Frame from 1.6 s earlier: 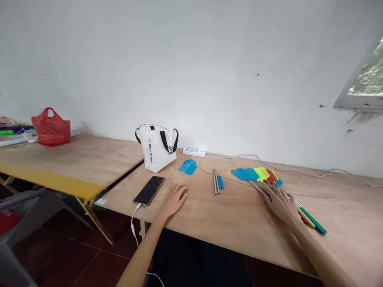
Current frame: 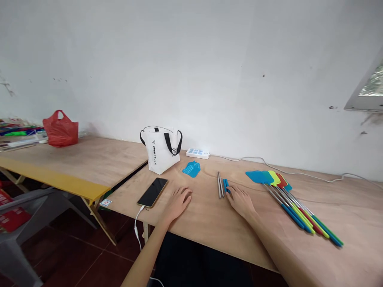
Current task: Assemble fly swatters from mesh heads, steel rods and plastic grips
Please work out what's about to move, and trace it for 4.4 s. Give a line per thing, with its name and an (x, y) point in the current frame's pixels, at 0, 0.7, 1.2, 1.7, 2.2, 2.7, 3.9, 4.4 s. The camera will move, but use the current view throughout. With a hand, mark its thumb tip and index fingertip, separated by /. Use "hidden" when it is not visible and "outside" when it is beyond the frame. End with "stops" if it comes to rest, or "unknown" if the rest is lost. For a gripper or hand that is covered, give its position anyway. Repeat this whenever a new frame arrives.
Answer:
blue mesh swatter head: (193, 167) (193, 167) (195, 165) (196, 163) (193, 176) (186, 191) (178, 194) (178, 194)
blue mesh swatter head: (189, 171) (189, 171) (193, 168) (195, 165) (192, 180) (182, 196) (169, 202) (169, 202)
steel rod: (221, 185) (221, 185) (221, 185) (221, 185) (219, 187) (210, 201) (207, 206) (205, 205)
steel rod: (218, 186) (218, 186) (218, 186) (218, 186) (217, 187) (208, 201) (203, 209) (200, 208)
blue plastic grip: (225, 186) (226, 184) (230, 185) (230, 177) (224, 189) (223, 196) (241, 203) (238, 208)
blue plastic grip: (227, 185) (230, 182) (232, 182) (231, 178) (226, 184) (225, 196) (244, 200) (247, 211)
left hand: (190, 197)/(192, 194) (195, 181)/(190, 173) (200, 170)/(190, 164) (199, 167)/(194, 162) (194, 182)/(193, 174) (185, 199)/(186, 186) (209, 208)/(208, 207) (208, 206)/(210, 207)
right hand: (227, 193)/(224, 188) (228, 193)/(224, 189) (224, 186)/(226, 189) (219, 186)/(225, 186) (221, 193)/(220, 192) (219, 210)/(215, 206) (247, 212)/(236, 206) (241, 208)/(236, 205)

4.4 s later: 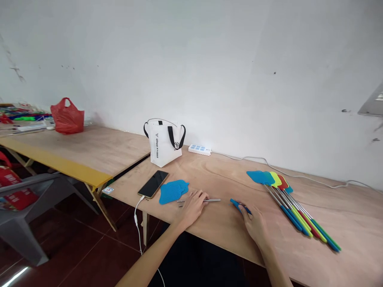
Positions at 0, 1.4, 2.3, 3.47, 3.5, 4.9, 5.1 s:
blue plastic grip: (236, 205) (221, 208) (228, 202) (230, 215) (229, 215) (223, 212) (224, 212)
blue plastic grip: (245, 208) (244, 211) (250, 206) (233, 211) (233, 211) (226, 213) (227, 213)
left hand: (207, 201)/(209, 202) (214, 208)/(219, 206) (212, 205)/(212, 206) (212, 208)/(212, 210) (212, 208)/(213, 210) (214, 211)/(214, 211) (213, 211)/(214, 211)
right hand: (240, 206)/(234, 202) (225, 211)/(218, 211) (253, 207)/(249, 206) (236, 211)/(233, 213) (236, 211)/(233, 213) (225, 212)/(220, 212) (224, 212)/(219, 212)

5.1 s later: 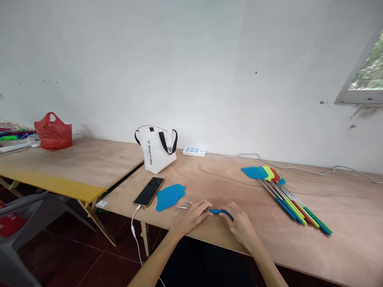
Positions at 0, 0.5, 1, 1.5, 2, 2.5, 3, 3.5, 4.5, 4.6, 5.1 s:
blue mesh swatter head: (175, 192) (175, 192) (175, 192) (175, 192) (175, 192) (175, 192) (179, 195) (176, 195) (183, 182) (183, 183) (185, 185)
steel rod: (202, 206) (204, 209) (206, 204) (204, 199) (204, 199) (206, 197) (220, 199) (221, 200) (223, 190) (221, 191) (215, 193)
steel rod: (196, 209) (202, 211) (204, 206) (202, 203) (202, 204) (205, 208) (219, 205) stops
blue plastic grip: (221, 212) (225, 214) (224, 209) (223, 203) (222, 200) (229, 204) (241, 204) (242, 205) (243, 200) (242, 201) (241, 207)
blue plastic grip: (224, 213) (226, 219) (225, 213) (222, 208) (221, 207) (229, 210) (241, 208) stops
left hand: (211, 213)/(212, 212) (209, 216)/(213, 211) (206, 208)/(209, 207) (201, 204)/(204, 204) (202, 205)/(204, 203) (196, 198)/(199, 195) (181, 202)/(177, 189) (173, 205)/(171, 187) (181, 180)/(182, 181) (183, 179)/(183, 180) (185, 179)/(185, 179)
right hand: (222, 212)/(217, 213) (229, 219)/(228, 220) (228, 212)/(227, 214) (229, 210)/(225, 208) (228, 209)/(224, 207) (237, 209)/(233, 209) (240, 209)/(236, 208) (238, 208)/(236, 208) (240, 202)/(234, 196) (238, 202)/(232, 196) (231, 204)/(226, 198)

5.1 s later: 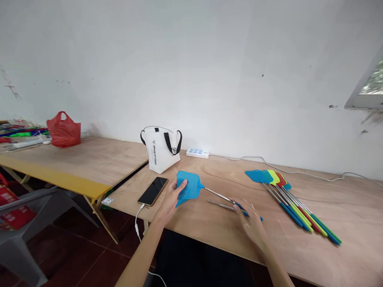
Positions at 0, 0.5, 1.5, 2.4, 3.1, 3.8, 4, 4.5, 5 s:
blue mesh swatter head: (189, 185) (188, 186) (206, 199) (190, 217) stops
blue mesh swatter head: (181, 202) (181, 202) (181, 202) (181, 193) (187, 185) (197, 193) (196, 193) (201, 199) (202, 209)
steel rod: (219, 195) (217, 197) (234, 215) (220, 217) stops
steel rod: (223, 205) (223, 205) (223, 205) (223, 204) (231, 197) (228, 206) (228, 205) (233, 213) (236, 221)
blue plastic grip: (245, 210) (243, 208) (269, 232) (243, 221) stops
blue plastic grip: (247, 214) (247, 214) (247, 214) (243, 211) (256, 217) (258, 226) (259, 226) (275, 231) (277, 232)
left hand: (189, 180)/(189, 180) (190, 183)/(187, 185) (207, 199)/(203, 200) (179, 195)/(176, 189) (186, 180)/(184, 181) (197, 185)/(195, 189) (197, 185)/(195, 189) (203, 191)/(197, 196) (207, 198)/(199, 205)
right hand: (235, 206)/(229, 200) (236, 207)/(229, 201) (227, 212)/(218, 210) (237, 208)/(234, 210) (239, 205)/(232, 200) (230, 209)/(226, 204) (231, 209)/(227, 205) (230, 212)/(227, 209) (228, 218)/(222, 221)

